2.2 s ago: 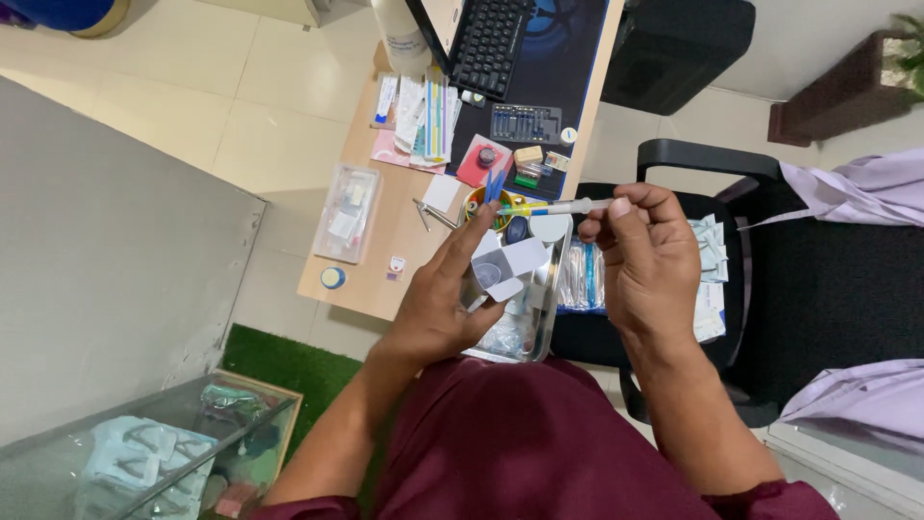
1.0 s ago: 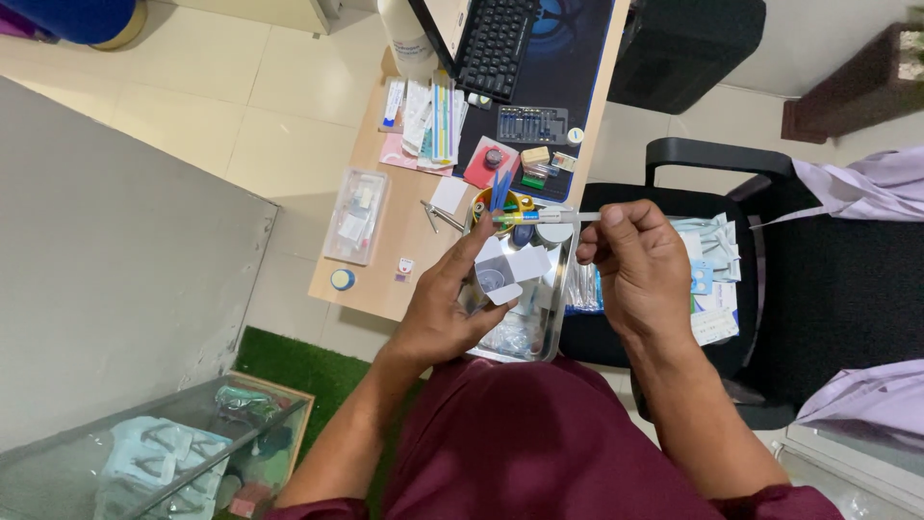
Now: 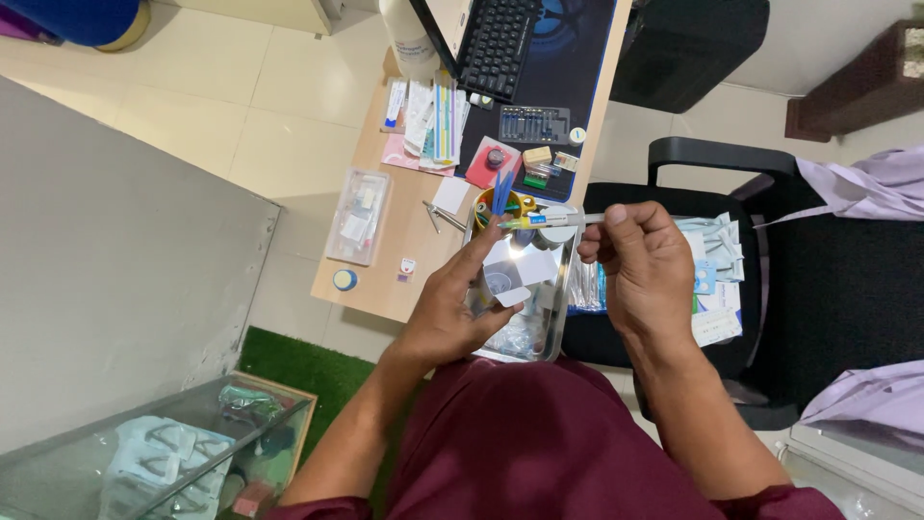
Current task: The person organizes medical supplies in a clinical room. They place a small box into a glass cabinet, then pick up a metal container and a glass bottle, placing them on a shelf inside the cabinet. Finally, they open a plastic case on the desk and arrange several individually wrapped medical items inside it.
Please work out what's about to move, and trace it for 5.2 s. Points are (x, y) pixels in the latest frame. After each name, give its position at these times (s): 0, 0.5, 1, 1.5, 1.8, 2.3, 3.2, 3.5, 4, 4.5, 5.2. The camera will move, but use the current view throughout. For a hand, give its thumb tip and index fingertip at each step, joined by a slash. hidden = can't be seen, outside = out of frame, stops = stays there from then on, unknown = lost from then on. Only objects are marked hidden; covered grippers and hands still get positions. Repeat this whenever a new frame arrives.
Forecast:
syringe with yellow tip and blue label: (559, 221) (557, 221) (588, 259) (529, 301) hidden hidden hidden hidden hidden hidden hidden
small white and grey cardboard box: (510, 276) (511, 276) (510, 283) (514, 291) (512, 294) (513, 294) (514, 277) (503, 285) (494, 287) (453, 272) (384, 257)
clear hinged plastic case: (360, 217) (360, 217) (360, 217) (360, 217) (360, 217) (360, 217) (360, 217) (360, 217) (360, 217) (360, 217) (350, 198)
left hand: (517, 308)/(502, 222) (518, 307)/(501, 221) (494, 295)/(500, 230) (496, 306)/(509, 260) (496, 310)/(515, 264) (514, 308)/(520, 264) (517, 300)/(506, 269) (517, 296)/(487, 252) (514, 300)/(491, 249) (460, 281)/(417, 221) (368, 234)/(322, 200)
right hand: (619, 210)/(615, 217) (617, 210)/(613, 219) (656, 234)/(653, 228) (545, 325)/(565, 302) (528, 323)/(534, 307) (524, 328)/(519, 310) (529, 293)/(549, 259) (519, 297)/(531, 283) (512, 300)/(510, 283) (480, 277)/(486, 264) (428, 271)/(436, 260)

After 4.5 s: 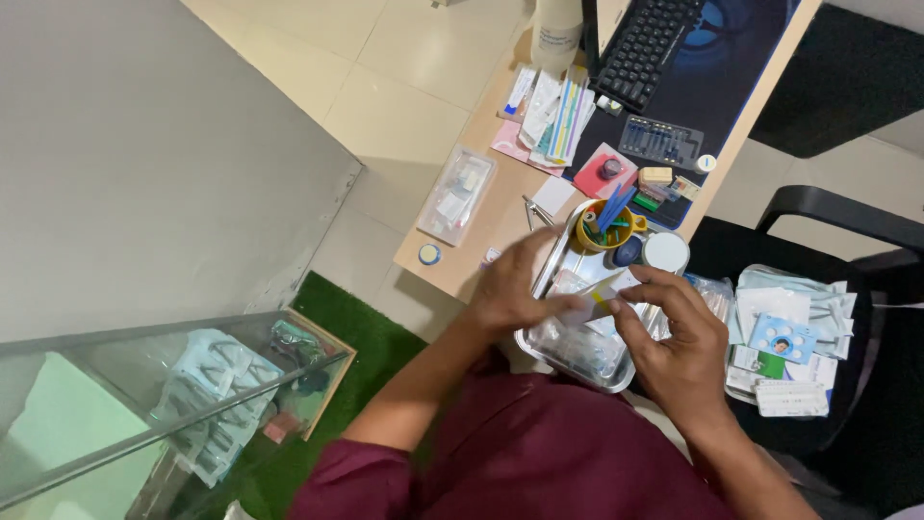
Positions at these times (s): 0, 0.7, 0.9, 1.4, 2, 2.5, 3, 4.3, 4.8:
small white and grey cardboard box: (599, 296) (515, 258) (527, 258) (507, 247) (475, 276) (450, 273) stops
clear hinged plastic case: (456, 195) (462, 181) (463, 179) (437, 174) (427, 180) (420, 206) (500, 212) (470, 191) (488, 191)
small zip bag with white label and red strip: hidden hidden hidden (417, 203) (408, 212) (412, 235) (503, 241) hidden (466, 251)
left hand: (576, 297)/(547, 226) (471, 220)/(432, 176) (463, 218)/(436, 161) (448, 226)/(391, 159) (442, 230)/(386, 167) (453, 245)/(394, 186) (446, 204)/(476, 187) (426, 169)/(493, 147) (399, 147)/(489, 149)
right hand: (615, 305)/(627, 294) (548, 280)/(559, 271) (533, 273)/(540, 263) (525, 266)/(532, 238) (484, 301)/(486, 261) (481, 269)/(497, 237) (539, 242)/(543, 207) (443, 235)/(481, 170) (519, 210)/(539, 186)

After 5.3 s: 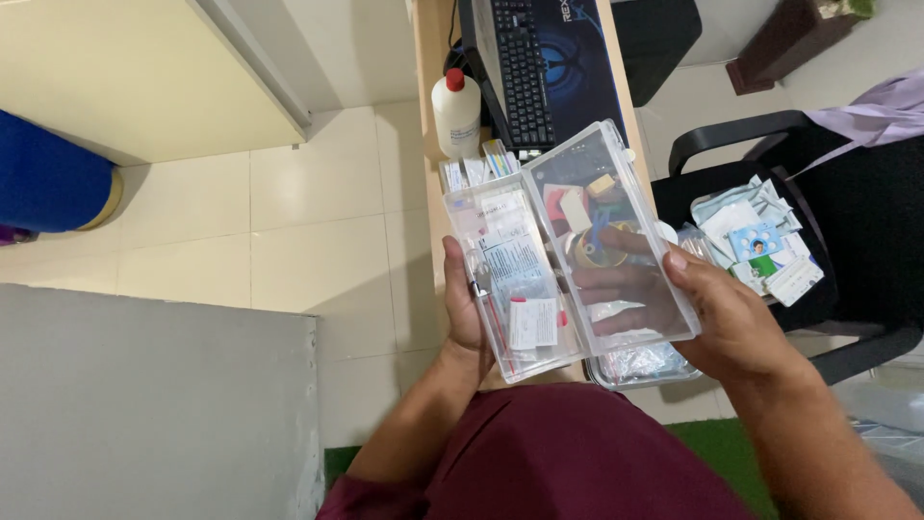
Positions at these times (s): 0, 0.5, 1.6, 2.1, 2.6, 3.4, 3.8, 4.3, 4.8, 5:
clear hinged plastic case: (566, 257) (556, 185) (541, 175) (531, 178) (532, 269) (571, 311) (590, 325) (586, 318) (589, 323) (581, 320)
pale blue printed sachet: (508, 260) (495, 179) (480, 146) (475, 149) (498, 257) (534, 310) (541, 329) (562, 339) (578, 342) (579, 352)
red and white blister card of dental tips: (504, 214) (491, 133) (486, 97) (481, 98) (496, 205) (518, 257) (529, 271) (543, 288) stops
small zip bag with white label and red strip: (530, 322) (516, 250) (482, 223) (480, 226) (515, 325) (563, 382) (563, 394) (566, 383) (574, 387) (569, 391)
left hand: (441, 241)/(530, 218) (417, 153)/(510, 135) (392, 115)/(471, 87) (393, 122)/(469, 84) (430, 226)/(514, 198) (461, 297)/(550, 268) (482, 307)/(560, 291) (480, 297)/(555, 278) (487, 298)/(560, 281) (482, 294)/(562, 285)
right hand: (660, 248)/(601, 241) (685, 183)/(645, 139) (665, 179)/(641, 157) (650, 188)/(624, 167) (613, 285)/(599, 264) (621, 357)/(623, 293) (570, 393)/(530, 296) (581, 368)/(552, 306) (616, 360)/(598, 315) (626, 382)/(622, 329)

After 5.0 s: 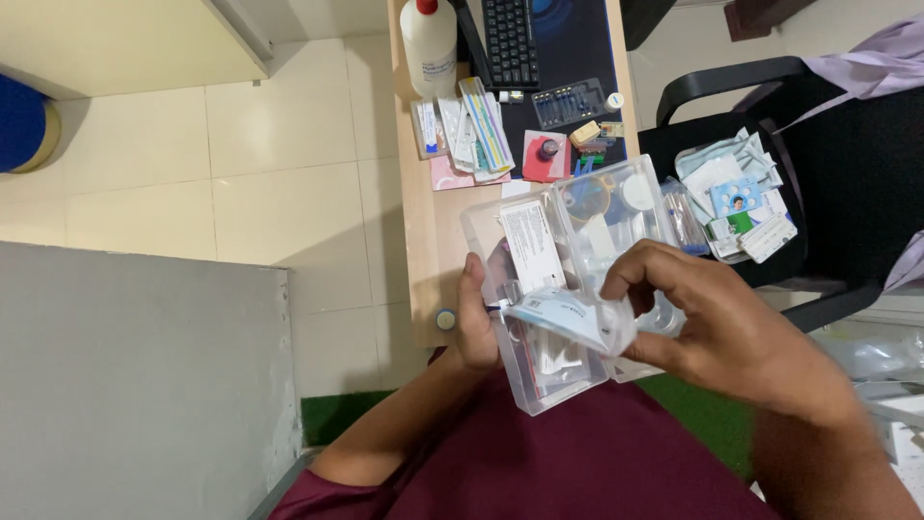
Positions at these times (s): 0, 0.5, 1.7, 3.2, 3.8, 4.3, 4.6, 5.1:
pale blue printed sachet: (570, 318) (587, 245) (707, 269) (621, 308) (631, 292) (640, 276) (596, 222) (600, 219)
red and white blister card of dental tips: (531, 248) (526, 244) (518, 251) (559, 291) (643, 269) (603, 255) (604, 283) (583, 278)
small zip bag with white label and red strip: (556, 357) (557, 341) (536, 334) hidden (579, 343) (584, 350) (576, 349) (573, 337)
left hand: (467, 254)/(552, 245) (466, 251)/(551, 221) (451, 248)/(533, 244) (473, 239)/(562, 226) (481, 279)/(560, 215) (476, 289)/(547, 218) (470, 291)/(539, 219) (468, 284)/(535, 217)
right hand: (619, 349)/(618, 294) (624, 263)/(656, 199) (768, 268)/(766, 259) (590, 266)/(575, 257) (648, 228)/(661, 218) (645, 242)/(657, 235) (659, 272)/(674, 266) (641, 319)/(648, 284)

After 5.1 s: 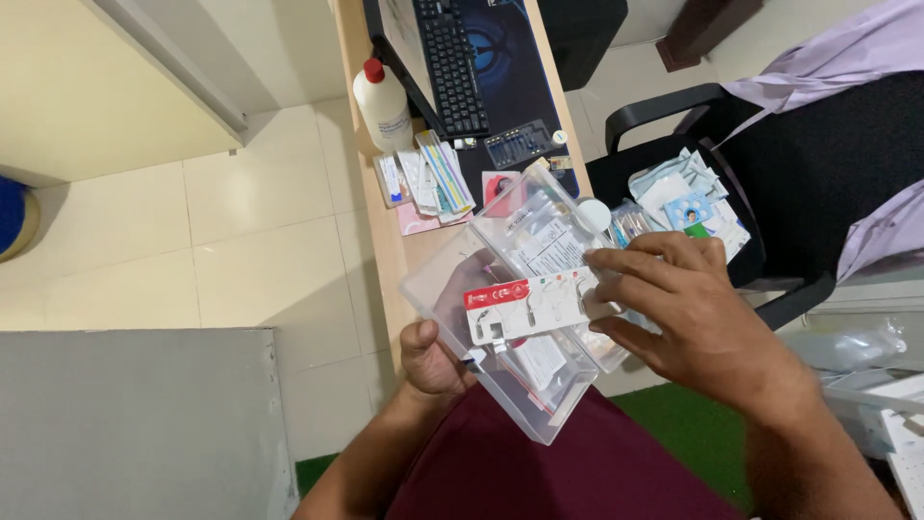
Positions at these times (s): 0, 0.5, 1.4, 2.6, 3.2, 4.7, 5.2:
pale blue printed sachet: (549, 248) (552, 243) (546, 231) (538, 231) hidden hidden hidden
red and white blister card of dental tips: (537, 305) (548, 294) (553, 274) (549, 274) (557, 272) (570, 254) (562, 257)
small zip bag with white label and red strip: (537, 363) (539, 359) (530, 354) (528, 356) (529, 358) (576, 341) (583, 339)
left hand: (429, 323)/(492, 252) (426, 320)/(484, 251) (423, 323)/(480, 252) (421, 326)/(473, 251) (425, 329)/(479, 251) (483, 381)/(483, 259) (491, 385)/(491, 265)
right hand: (595, 338)/(595, 305) (598, 330)/(619, 260) (608, 314)/(654, 244) (608, 314)/(637, 247) (612, 316)/(621, 259) (615, 304)/(637, 257) (606, 307)/(630, 269)

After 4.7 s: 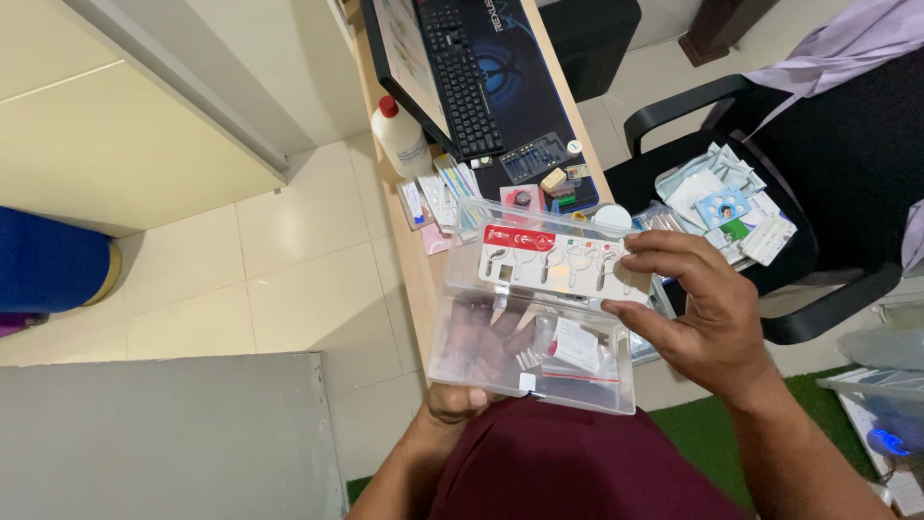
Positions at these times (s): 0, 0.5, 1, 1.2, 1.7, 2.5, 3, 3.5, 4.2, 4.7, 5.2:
clear hinged plastic case: (537, 306) (546, 306) (541, 302) (543, 300) (541, 296) (564, 298) (564, 301) (559, 296) (552, 288) stops
pale blue printed sachet: hidden hidden hidden hidden hidden hidden (629, 267) (579, 237) (564, 225) (564, 223) (570, 232)
small zip bag with white label and red strip: (576, 350) (584, 347) (581, 342) (584, 342) (579, 338) (566, 369) (567, 372) (571, 360) (589, 352) (573, 351) (591, 354)
left hand: (483, 392)/(483, 274) (494, 395)/(492, 279) (492, 392)/(493, 280) (493, 391)/(496, 278) (489, 387)/(492, 270) (497, 394)/(513, 277) (496, 393)/(513, 281) (493, 387)/(508, 275) (482, 387)/(494, 266) stops
right hand: (612, 311)/(629, 263) (603, 314)/(623, 275) (599, 304)/(619, 271) (600, 304)/(620, 271) (593, 304)/(608, 270) (543, 318)/(499, 300) (543, 325)/(519, 313) (593, 391)/(562, 335) (622, 372)/(609, 331) (595, 389)/(570, 366) (628, 293)/(629, 264)

